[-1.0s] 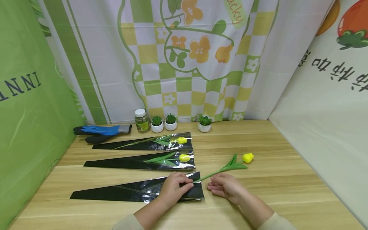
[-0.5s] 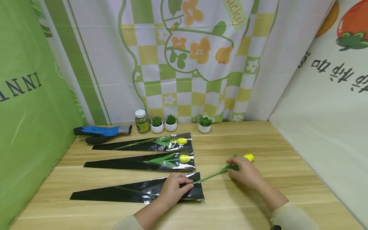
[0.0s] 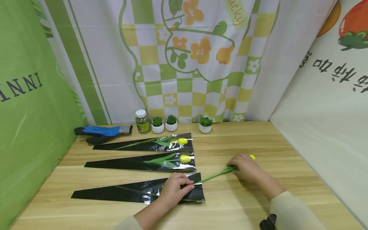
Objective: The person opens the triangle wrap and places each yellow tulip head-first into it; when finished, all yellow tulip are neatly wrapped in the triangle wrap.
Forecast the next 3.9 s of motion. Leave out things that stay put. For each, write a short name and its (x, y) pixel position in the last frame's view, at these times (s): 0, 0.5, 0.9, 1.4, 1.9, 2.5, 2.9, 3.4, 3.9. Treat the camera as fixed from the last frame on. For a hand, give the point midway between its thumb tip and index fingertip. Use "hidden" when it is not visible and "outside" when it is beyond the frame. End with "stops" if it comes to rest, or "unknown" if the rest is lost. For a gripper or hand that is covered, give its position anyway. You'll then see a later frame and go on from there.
yellow tulip with green stem and leaves: (230, 169) (221, 177) (216, 180) (216, 181) (217, 182) (204, 184) (197, 183) (196, 184) (194, 186)
right hand: (231, 169) (222, 178) (214, 181) (221, 172) (236, 177) (223, 180) (214, 181) (205, 182) (201, 185)

